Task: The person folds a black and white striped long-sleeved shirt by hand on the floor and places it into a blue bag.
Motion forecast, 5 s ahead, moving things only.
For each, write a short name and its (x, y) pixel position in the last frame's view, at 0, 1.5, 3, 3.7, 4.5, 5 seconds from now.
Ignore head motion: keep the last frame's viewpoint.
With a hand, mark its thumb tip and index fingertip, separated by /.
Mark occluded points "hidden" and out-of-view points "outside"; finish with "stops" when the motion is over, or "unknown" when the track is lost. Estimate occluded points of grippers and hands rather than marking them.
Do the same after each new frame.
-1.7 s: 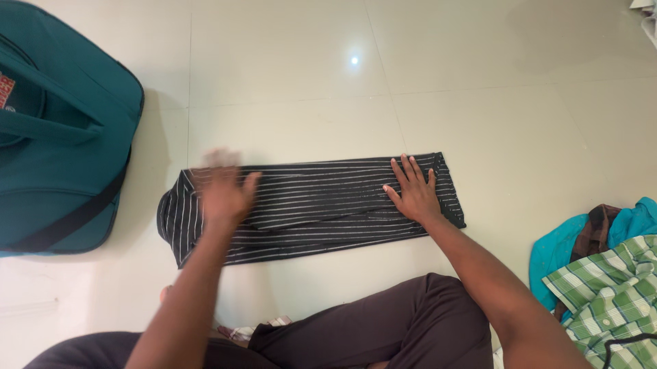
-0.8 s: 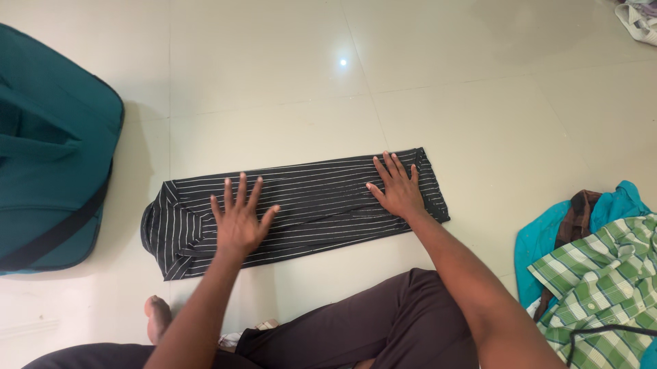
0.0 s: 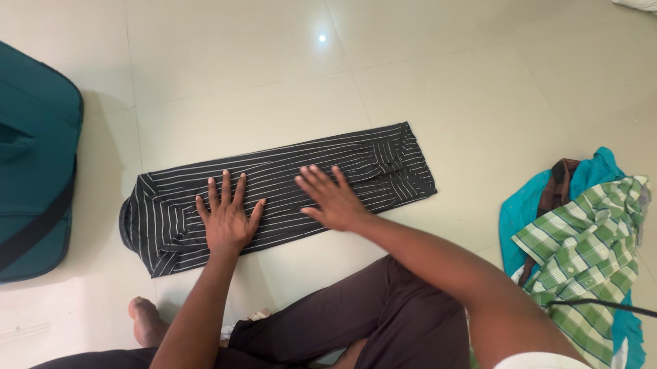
left hand: (264, 202)/(242, 176) (282, 192)/(250, 162) (188, 172)/(155, 155) (247, 185)/(221, 163) stops
right hand: (303, 209)/(299, 177) (360, 182)/(369, 146) (363, 180)/(373, 146) (311, 188)/(309, 158) (362, 168)/(368, 142) (361, 175)/(367, 147)

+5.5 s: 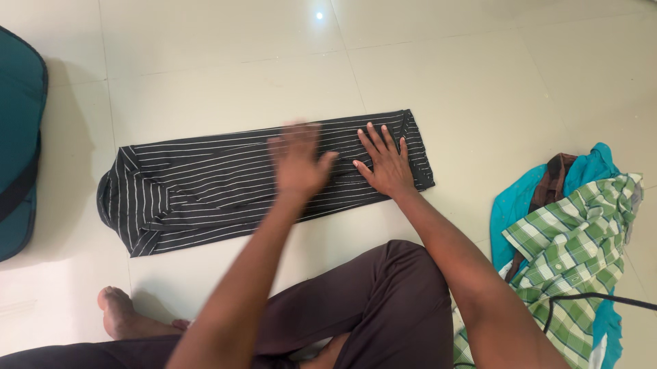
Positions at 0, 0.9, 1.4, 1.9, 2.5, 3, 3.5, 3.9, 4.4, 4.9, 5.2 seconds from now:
left hand: (332, 154)/(311, 124) (286, 167)/(255, 134) (217, 184)/(192, 156) (190, 176)/(162, 151) (196, 176)/(163, 150) (240, 195)/(211, 162) (292, 259)/(262, 214) (287, 257)/(257, 215) stops
right hand: (354, 163)/(360, 132) (356, 160)/(361, 130) (359, 159)/(365, 130) (351, 156)/(362, 132) (391, 138)/(406, 116) (335, 226)/(344, 198) (252, 314)/(273, 296) (259, 335)/(278, 313) (217, 319)/(215, 290) (217, 316)/(212, 296) (207, 323)/(202, 308)

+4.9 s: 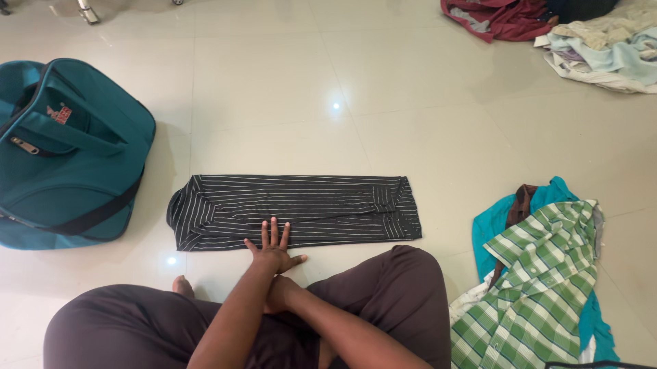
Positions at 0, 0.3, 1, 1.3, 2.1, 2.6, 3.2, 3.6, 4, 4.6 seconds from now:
black and white striped shirt: (296, 210) (296, 210) (296, 210) (296, 210) (296, 210) (296, 210) (296, 210) (289, 219) (282, 219) (281, 219)
right hand: (250, 305)/(245, 293) (243, 304)/(239, 297) (253, 299)/(252, 289) (236, 306)/(224, 286) (237, 312)/(226, 287) (239, 310)/(231, 293) (325, 235)/(326, 236) (414, 203)/(418, 210) (387, 202)/(403, 208) (388, 197)/(406, 194)

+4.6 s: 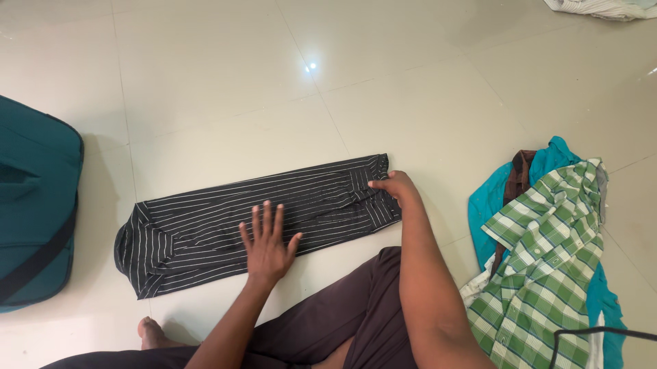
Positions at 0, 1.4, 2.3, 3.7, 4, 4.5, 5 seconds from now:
black and white striped shirt: (259, 220) (239, 228) (233, 228) (231, 226) (231, 225) (234, 231) (229, 229)
left hand: (299, 234)/(279, 206) (273, 210)/(279, 208) (271, 206)/(280, 204) (269, 201)/(286, 201) (268, 189)/(279, 194) (263, 199)/(272, 204) (254, 194)/(274, 196)
right hand: (371, 186)/(391, 176) (311, 173)/(312, 160) (301, 188)/(309, 168) (299, 182)/(303, 162) (295, 191)/(297, 170) (295, 173)/(301, 146) (310, 172)/(315, 158)

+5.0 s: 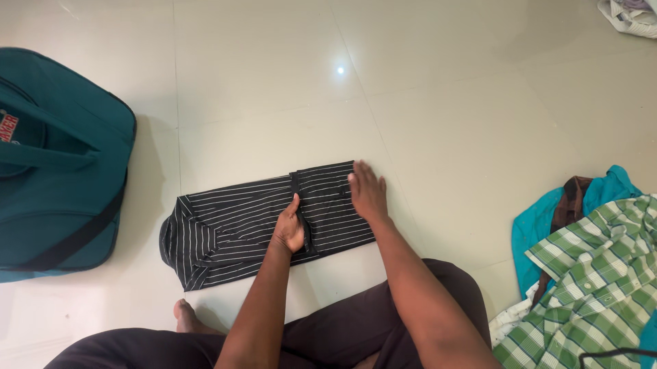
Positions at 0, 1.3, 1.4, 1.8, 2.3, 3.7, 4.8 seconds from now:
left hand: (297, 193)/(313, 197) (302, 198)/(310, 194) (302, 198)/(304, 196) (301, 201)/(304, 195) (300, 202)/(305, 194) (319, 218)/(296, 196) (314, 200)/(286, 191)
right hand: (352, 177)/(358, 163) (359, 167)/(357, 160) (351, 181)/(353, 165) (344, 192)/(348, 173) (334, 195)/(338, 174) (331, 192)/(331, 172) (360, 178)/(368, 159)

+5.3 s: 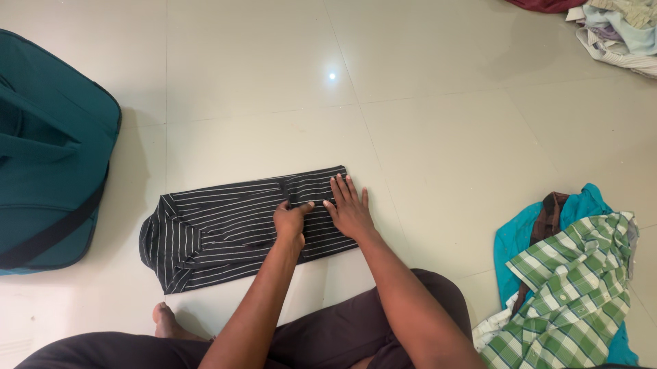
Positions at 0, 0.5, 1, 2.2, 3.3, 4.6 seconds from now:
left hand: (313, 204)/(298, 201) (318, 202)/(294, 196) (306, 205)/(296, 191) (310, 216)/(298, 193) (308, 194)/(301, 191) (298, 220)/(288, 226)
right hand: (325, 201)/(333, 178) (330, 194)/(337, 174) (328, 192)/(336, 170) (330, 182)/(341, 153) (347, 189)/(349, 184) (353, 248)/(359, 237)

